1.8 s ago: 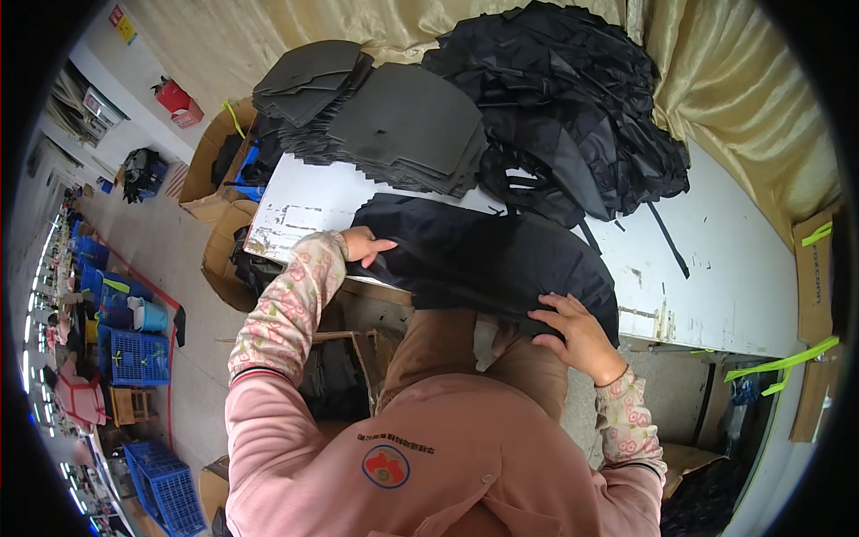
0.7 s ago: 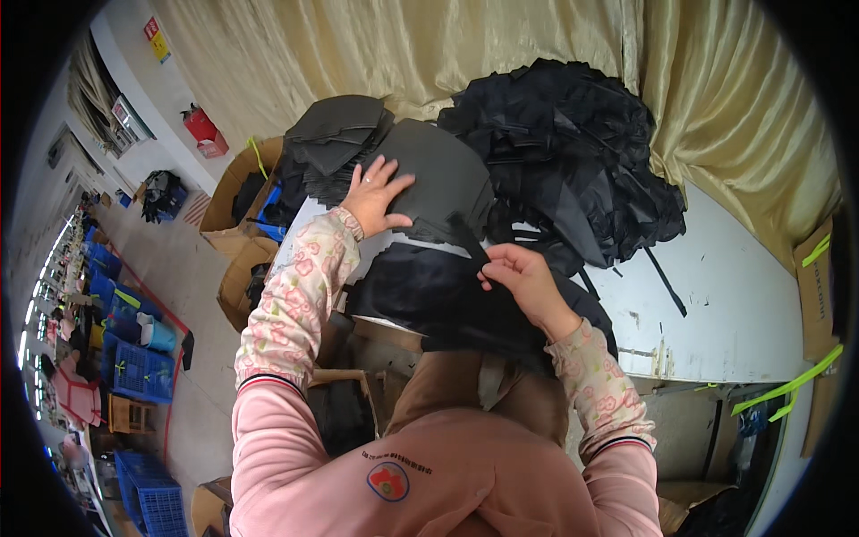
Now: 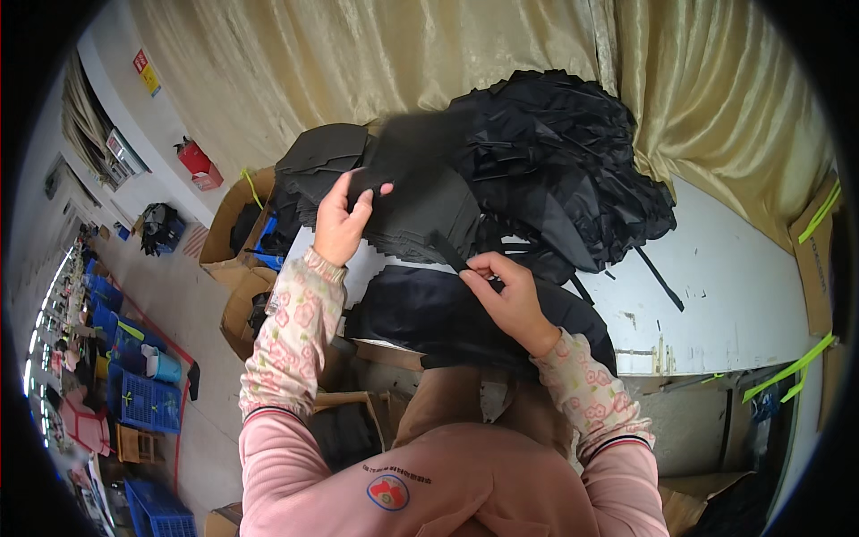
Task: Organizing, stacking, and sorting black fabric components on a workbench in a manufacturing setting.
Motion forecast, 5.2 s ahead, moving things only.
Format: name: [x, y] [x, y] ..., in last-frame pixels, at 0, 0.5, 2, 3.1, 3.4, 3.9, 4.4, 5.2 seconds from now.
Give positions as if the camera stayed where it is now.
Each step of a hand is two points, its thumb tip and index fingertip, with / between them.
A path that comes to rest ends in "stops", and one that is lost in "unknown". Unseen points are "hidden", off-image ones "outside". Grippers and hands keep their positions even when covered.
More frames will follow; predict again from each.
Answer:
gray foam pad: [409, 153] [473, 187] [511, 246] [550, 333] stops
left hand: [375, 197]/[381, 181] [425, 243]/[433, 222] [447, 286]/[449, 246] [414, 331]/[429, 348] [519, 354]/[537, 359] [532, 360]/[538, 352] [531, 362]/[544, 362] [519, 396]/[548, 354]
right hand: [467, 276]/[473, 273] [482, 268]/[489, 268] [584, 295]/[573, 276] [599, 355]/[600, 347] [605, 348]/[604, 341] [594, 363]/[599, 350] [594, 361]/[603, 350] [613, 330]/[600, 348]

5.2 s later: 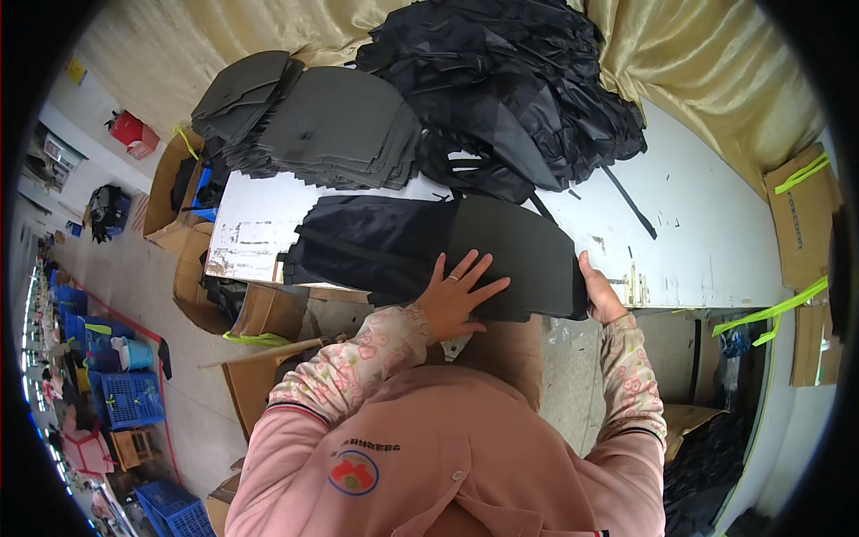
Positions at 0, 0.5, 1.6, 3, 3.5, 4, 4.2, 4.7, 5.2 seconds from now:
stack of black fabric panels and foam pads: [432, 250] [438, 250] [415, 268] [280, 349] [305, 403] [317, 389] [317, 389] [317, 389] hidden
gray foam pad: [513, 258] [514, 258] [521, 270] [327, 317] [318, 398] [318, 381] [318, 381] [318, 381] hidden
left hand: [480, 331]/[510, 283] [480, 328]/[508, 284] [468, 348]/[484, 349] [265, 377]/[266, 360] [314, 424]/[317, 420] [352, 422]/[359, 414] [402, 424]/[413, 421] [350, 409]/[358, 407] [316, 303]/[321, 301]
right hand: [581, 256]/[567, 274] [574, 282]/[579, 285] [564, 283]/[560, 275] [332, 336]/[319, 260] [307, 390]/[287, 360] [332, 368]/[310, 346] [341, 376]/[322, 362] [335, 371]/[330, 360] [545, 191]/[552, 183]

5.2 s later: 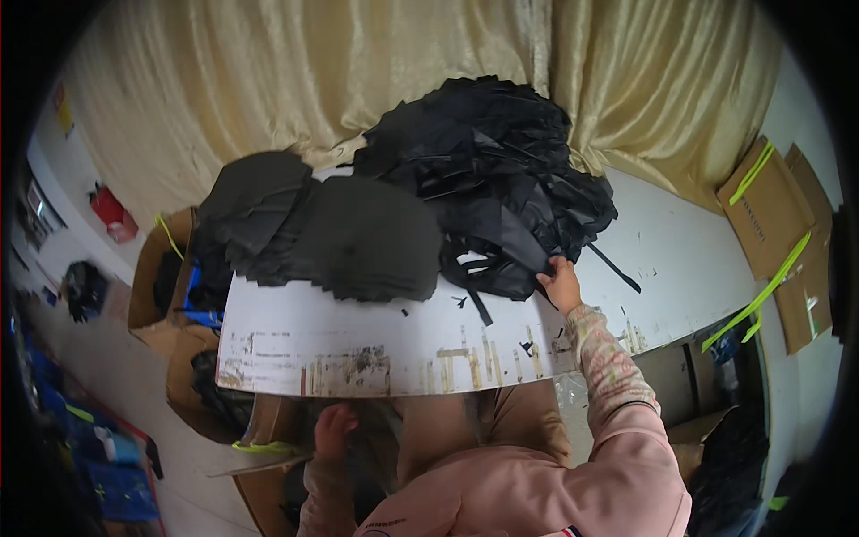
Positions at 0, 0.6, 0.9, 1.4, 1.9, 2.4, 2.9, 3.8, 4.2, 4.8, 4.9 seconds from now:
black fabric panel with strap: [519, 242] [558, 307] [570, 332] [515, 312] [550, 293] [541, 248] [468, 340] [444, 351] stops
gray foam pad: [369, 228] [369, 228] [369, 228] [369, 228] [369, 228] [369, 228] [369, 228] [369, 228] [365, 227] [454, 257] [475, 280]
left hand: [343, 413]/[347, 409] [531, 323]/[533, 298] [538, 297]/[547, 288] [469, 274]/[493, 270] [554, 372]/[546, 315] [415, 338]/[409, 329] [356, 373]/[363, 364] [408, 354]/[430, 337] [338, 292]/[338, 249] [431, 338]/[433, 308] [446, 352]/[450, 318]
right hand: [543, 276]/[548, 268] [576, 325]/[581, 322] [598, 283]/[600, 274] [520, 355]/[538, 318] [576, 226]/[560, 190] [678, 142]/[659, 126] [569, 345]/[567, 342] [458, 369]/[443, 324] [453, 339]/[444, 345] [468, 337]/[471, 333] [471, 342]/[471, 336]

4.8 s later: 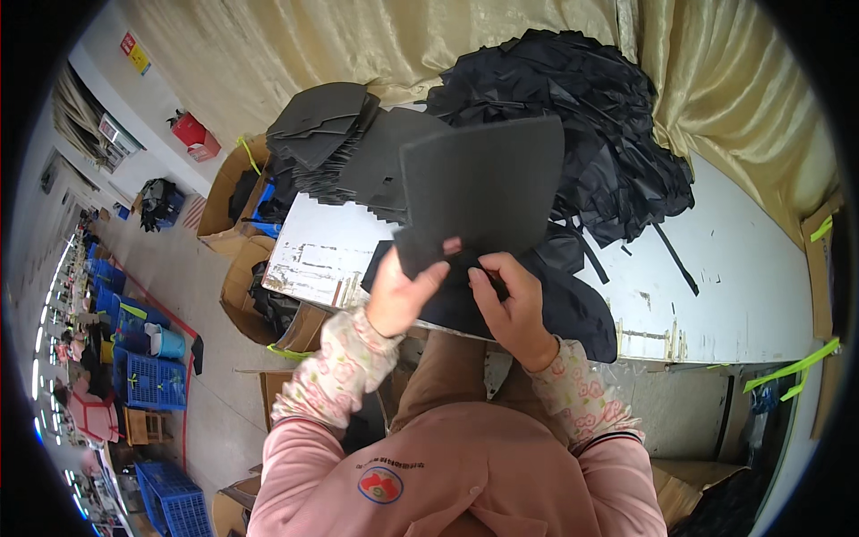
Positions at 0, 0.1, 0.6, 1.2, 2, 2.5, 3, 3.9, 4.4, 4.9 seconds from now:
gray foam pad: [479, 192] [499, 220] [536, 261] [549, 310] [554, 312] [554, 312] [562, 307] [572, 320] stops
black fabric panel with strap: [561, 248] [561, 248] [561, 248] [561, 248] [561, 248] [561, 248] [561, 248] [551, 247] [529, 250] [547, 242]
left hand: [439, 267]/[447, 238] [454, 286]/[464, 252] [469, 305]/[508, 280] [320, 263]/[318, 257] [532, 336]/[537, 328] [529, 330]/[538, 325] [531, 379]/[554, 342] [548, 253]/[547, 198] [525, 223]/[525, 198] [538, 221]/[543, 193]
right hand: [477, 275]/[481, 273] [480, 282]/[482, 275] [581, 325]/[574, 281] [583, 335]/[593, 326] [591, 336]/[600, 327] [590, 335]/[606, 322] [599, 301]/[616, 294] [560, 200]/[564, 184] [617, 216]/[616, 196] [592, 195]/[593, 188]

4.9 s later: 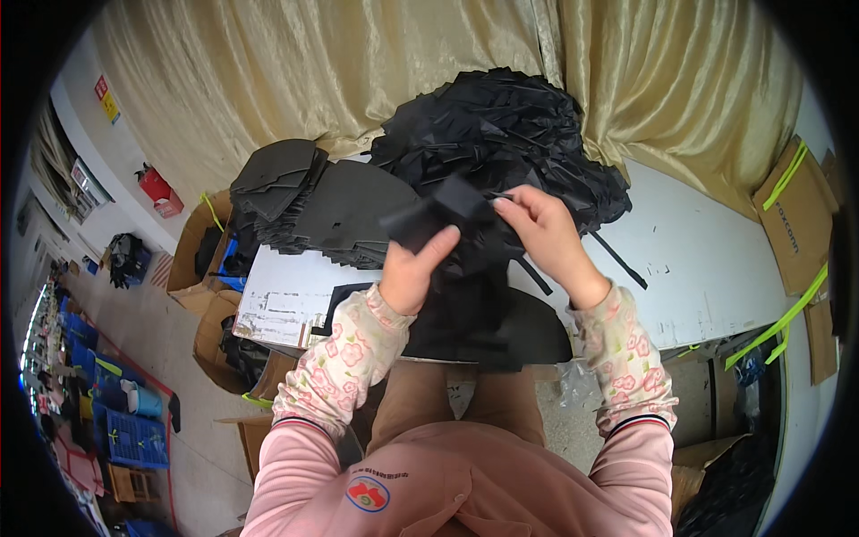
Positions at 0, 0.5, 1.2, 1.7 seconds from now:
black fabric panel with strap: [463, 255] [455, 260] [404, 182] [478, 257]
left hand: [456, 240]/[459, 217] [450, 231]/[451, 207] [477, 280]/[450, 252] [327, 300]/[327, 289]
right hand: [501, 210]/[502, 205] [482, 211]/[496, 197] [419, 75]/[421, 77] [600, 285]/[596, 284]

